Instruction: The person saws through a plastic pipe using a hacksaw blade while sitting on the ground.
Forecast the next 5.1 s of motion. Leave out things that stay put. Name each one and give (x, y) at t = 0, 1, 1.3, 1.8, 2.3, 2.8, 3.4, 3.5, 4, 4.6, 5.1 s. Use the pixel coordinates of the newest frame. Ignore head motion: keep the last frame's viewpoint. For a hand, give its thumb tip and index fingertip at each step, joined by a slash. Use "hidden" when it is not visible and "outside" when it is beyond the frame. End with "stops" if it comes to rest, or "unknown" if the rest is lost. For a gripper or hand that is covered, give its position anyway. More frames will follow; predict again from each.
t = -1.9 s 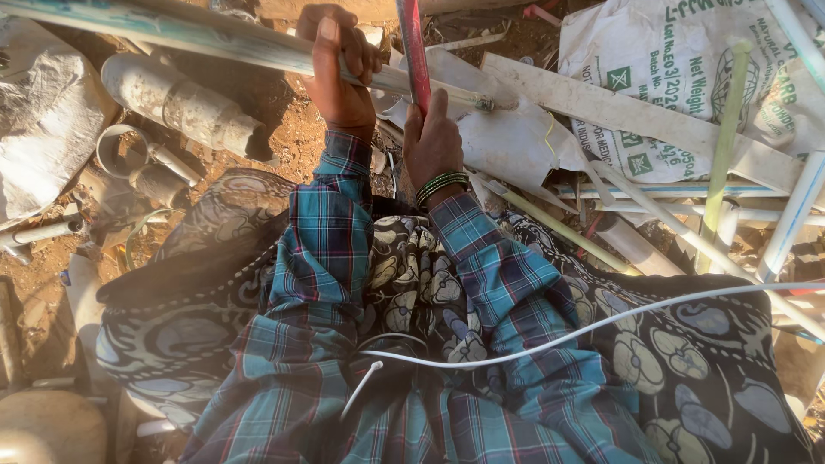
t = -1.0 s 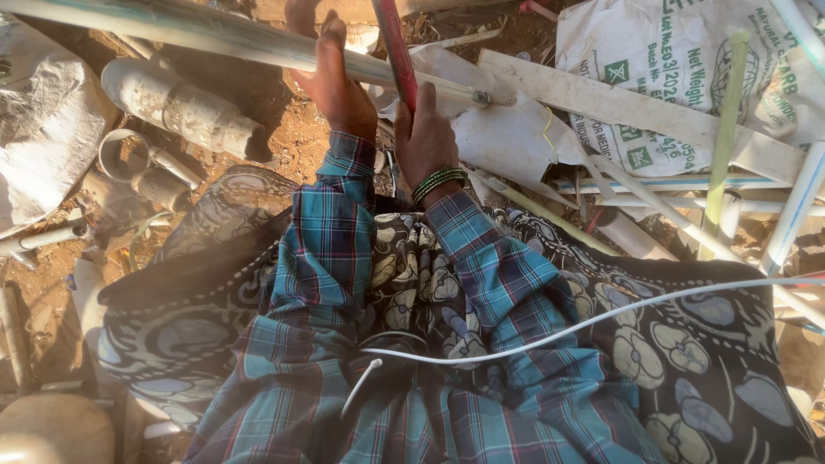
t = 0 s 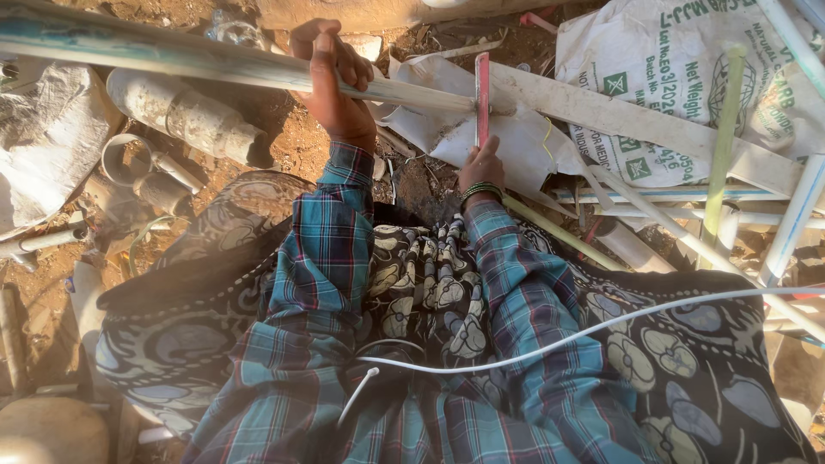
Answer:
long grey plastic pipe with blue stains: (245, 66) (261, 53) (260, 57) (259, 53) (260, 40) (257, 45) (275, 48) (287, 37) (240, 58) (201, 65) (201, 71)
red hacksaw blade: (482, 113) (451, 67) (479, 83) (453, 68) (452, 66) (461, 89) (454, 79) (428, 51) (424, 62) (466, 108) (398, 77)
left hand: (327, 38)/(332, 26) (373, 46)/(387, 37) (374, 51)/(389, 46) (397, 61)/(413, 62) (411, 53)/(421, 55) (396, 55)/(404, 57) (411, 62)/(397, 21) (416, 58)/outside (411, 68)/(342, 15) (390, 71)/(331, 13) (379, 68)/(330, 20)
right hand: (474, 139)/(488, 136) (450, 98)/(450, 107) (472, 107)/(471, 110) (463, 92)/(459, 102) (466, 98)/(459, 106) (468, 111)/(466, 132) (452, 106)/(451, 118) (437, 104)/(437, 113) (432, 112)/(435, 115) (459, 124)/(464, 136) (399, 119)/(414, 109)

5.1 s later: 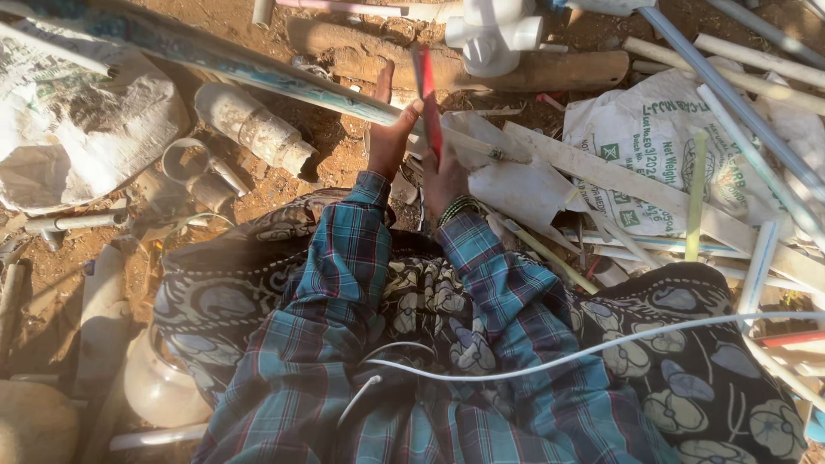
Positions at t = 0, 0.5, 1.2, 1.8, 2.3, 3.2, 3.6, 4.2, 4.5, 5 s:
long grey plastic pipe with blue stains: (277, 79) (300, 65) (248, 102) (257, 102) (260, 89) (269, 94) (267, 98) (270, 87) stops
red hacksaw blade: (431, 113) (422, 96) (442, 137) (385, 124) (388, 120) (456, 135) (479, 155) (498, 161) (415, 125) (382, 113)
left hand: (419, 101)/(386, 60) (414, 88)/(387, 52) (283, 75)/(284, 82) (289, 80)/(287, 80) (300, 78)/(279, 76) (303, 80)/(272, 78) (296, 84)/(261, 83) (315, 78)/(295, 69) (308, 73)/(287, 64) (313, 84)/(301, 81)
right hand: (426, 147)/(439, 142) (421, 142)/(435, 137) (433, 157)/(443, 161) (398, 165)/(406, 163) (399, 167)/(411, 158) (448, 160)/(456, 161) (468, 174)/(473, 180) (484, 176)/(486, 181) (416, 163)/(426, 161) (400, 161)/(407, 160)

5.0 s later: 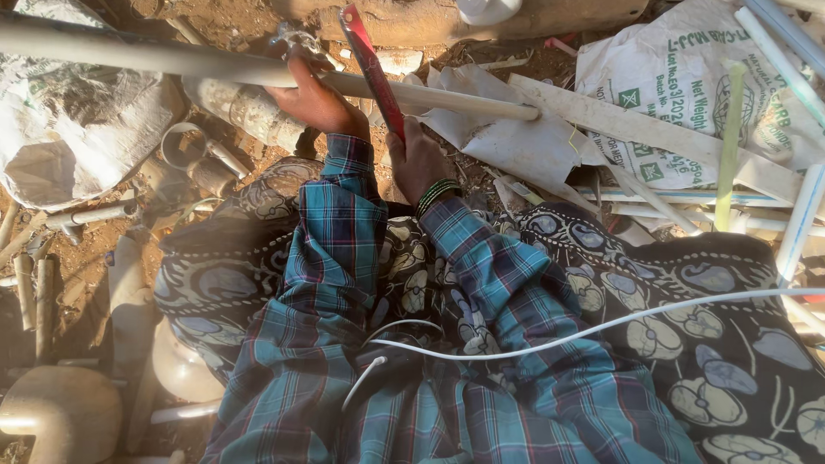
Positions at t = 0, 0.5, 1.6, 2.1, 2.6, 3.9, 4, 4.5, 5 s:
long grey plastic pipe with blue stains: (258, 70) (263, 76) (259, 75) (261, 72) (266, 70) (274, 69) (279, 64) (278, 56) (277, 71)
red hacksaw blade: (379, 85) (441, 92) (503, 124) (527, 130) (492, 110) (487, 121) (415, 98) (462, 102) (495, 132)
left hand: (300, 60)/(288, 58) (313, 62)/(307, 62) (305, 62)/(268, 69) (290, 58)/(265, 60) (281, 55)/(256, 64) (285, 61)/(284, 48) (289, 57)/(285, 41) (285, 66)/(282, 58) (293, 60)/(279, 55)
right hand: (403, 135)/(410, 134) (438, 125)/(444, 129) (492, 143)/(490, 149) (512, 144)/(513, 150) (485, 135)/(490, 138) (477, 143)/(479, 148) (415, 141)/(418, 147) (450, 131)/(450, 139) (478, 150)/(481, 154)

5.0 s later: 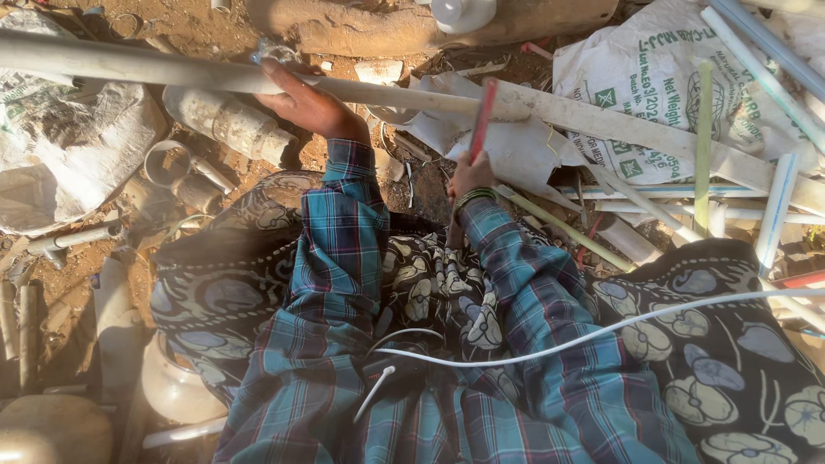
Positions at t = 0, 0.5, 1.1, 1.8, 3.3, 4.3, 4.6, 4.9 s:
red hacksaw blade: (480, 133) (507, 137) (491, 128) (412, 108) (433, 105) (434, 125) (438, 112) (444, 107)
left hand: (274, 68)/(260, 64) (266, 57)/(280, 52) (255, 55)/(269, 56) (244, 50)/(246, 53) (270, 47)/(238, 57) (265, 66)/(230, 81) (272, 68)/(231, 79) (294, 56)/(257, 55)
right hand: (464, 151)/(467, 156) (492, 152)/(494, 160) (484, 141)/(487, 148) (428, 147)/(436, 144) (427, 139)/(429, 146) (423, 154)/(426, 159) (437, 137)/(446, 135) (432, 135)/(432, 141)

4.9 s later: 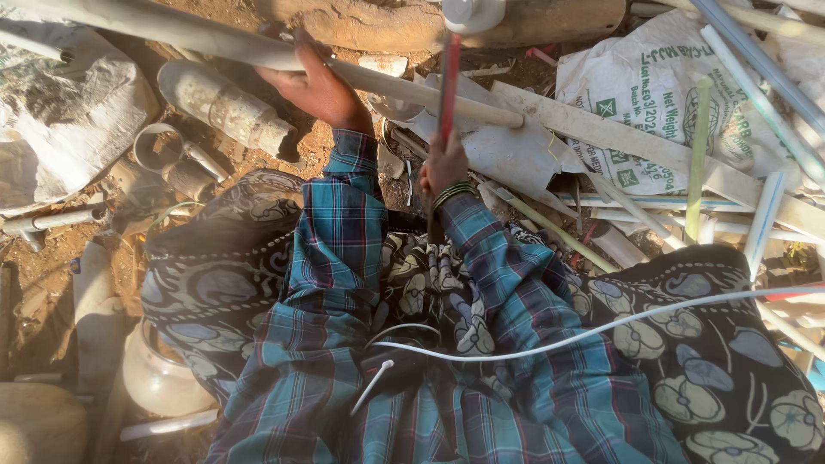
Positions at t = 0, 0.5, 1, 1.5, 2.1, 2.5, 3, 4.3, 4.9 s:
long grey plastic pipe with blue stains: (264, 52) (269, 63) (271, 56) (258, 80) (267, 45) (330, 37) (302, 32) (301, 56) (275, 46)
red hacksaw blade: (447, 106) (476, 121) (508, 141) (489, 137) (506, 146) (464, 108) (463, 100) (373, 89) (398, 84)
left hand: (302, 45)/(263, 41) (283, 45)/(244, 51) (287, 35)/(251, 37) (252, 58)/(219, 73) (291, 34)/(240, 41) (294, 28)/outside (296, 23)/(293, 5) (267, 5)/(291, 31) (276, 11)/(292, 34)
right hand: (434, 133)/(433, 140) (466, 141)/(465, 150) (493, 159)/(497, 162) (472, 154)/(475, 160) (487, 157)/(487, 164) (450, 130)/(452, 136) (452, 125)/(457, 124) (387, 139)/(394, 134) (398, 130)/(405, 129)

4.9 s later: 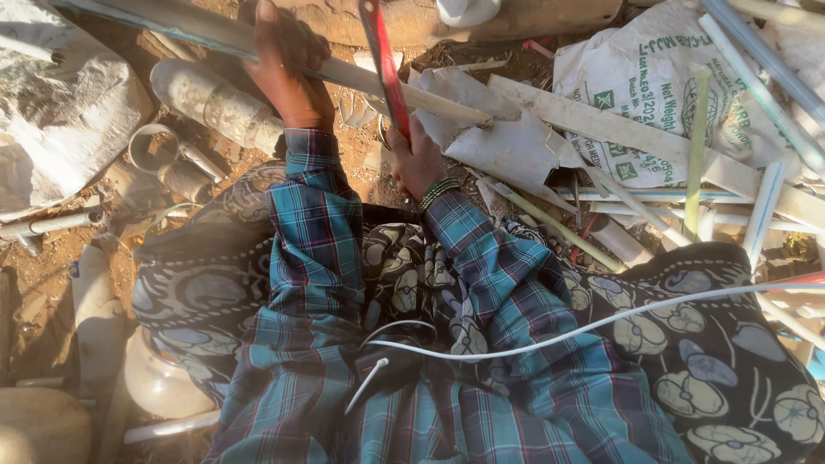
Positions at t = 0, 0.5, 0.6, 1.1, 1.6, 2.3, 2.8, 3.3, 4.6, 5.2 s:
long grey plastic pipe with blue stains: (264, 46) (274, 45) (260, 47) (258, 47) (285, 37) (298, 41) (294, 39) (288, 42) (237, 38) (264, 50)
red hacksaw blade: (391, 84) (395, 88) (450, 124) (416, 96) (424, 88) (407, 90) (411, 95) (372, 81) (488, 145) (442, 116)
left hand: (265, 11)/(282, 34) (277, 8)/(293, 25) (254, 4)/(273, 41) (249, 5)/(269, 41) (293, 16)/outside (323, 25)/outside (321, 17)/outside (312, 13)/outside (302, 16)/outside (299, 24)/outside
right hand: (391, 130)/(398, 129) (395, 140)/(397, 141) (442, 147)/(447, 148) (415, 126)/(418, 132) (416, 122)/(420, 123) (403, 130)/(405, 125) (403, 136)/(403, 143) (389, 134)/(394, 130) (470, 148)/(467, 157) (429, 138)/(428, 149)

